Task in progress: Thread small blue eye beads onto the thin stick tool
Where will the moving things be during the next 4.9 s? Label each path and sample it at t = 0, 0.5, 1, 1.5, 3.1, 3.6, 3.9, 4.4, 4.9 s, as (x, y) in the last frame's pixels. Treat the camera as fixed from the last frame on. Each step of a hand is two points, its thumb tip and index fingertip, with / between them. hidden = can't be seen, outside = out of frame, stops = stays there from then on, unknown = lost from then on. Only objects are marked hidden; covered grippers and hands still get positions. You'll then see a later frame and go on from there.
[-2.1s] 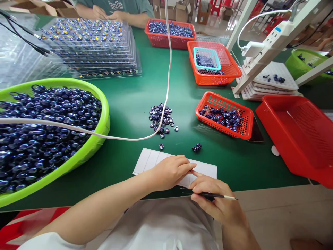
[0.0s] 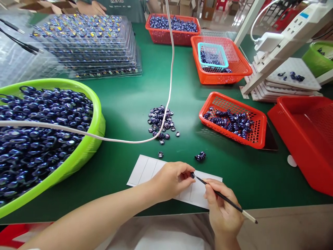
black tweezers with cream end: (226, 199) (225, 199) (223, 199) (224, 203) hidden hidden hidden (96, 152) (80, 153)

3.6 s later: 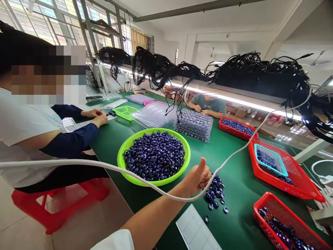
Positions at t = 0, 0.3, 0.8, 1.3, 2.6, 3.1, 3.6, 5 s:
black tweezers with cream end: hidden hidden (201, 188) (199, 184) hidden hidden outside outside
left hand: (202, 158)/(201, 177) (216, 169)/(212, 175) (210, 165)/(202, 160) (206, 164)/(204, 167) (207, 165)/(211, 175) (175, 143)/(199, 147) (227, 234)/(229, 239) outside

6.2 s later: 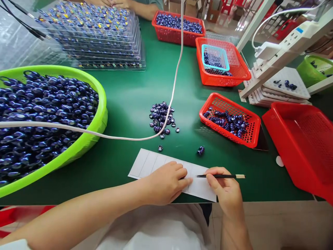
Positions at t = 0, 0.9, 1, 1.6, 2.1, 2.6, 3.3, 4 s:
black tweezers with cream end: (221, 176) (218, 176) (218, 177) (226, 178) (216, 174) (216, 175) (232, 182) (229, 181)
left hand: (182, 188)/(192, 182) (183, 188)/(192, 182) (182, 188)/(192, 182) (181, 187)/(192, 181) (182, 186)/(190, 183) (181, 187)/(191, 182) (180, 174)/(191, 171) (192, 155)/(191, 156)
right hand: (208, 174)/(207, 176) (206, 173)/(206, 176) (206, 173)/(205, 176) (214, 174)/(213, 175) (205, 174)/(205, 175) (205, 174)/(205, 175) (220, 176)/(218, 174) (218, 174)/(219, 174)

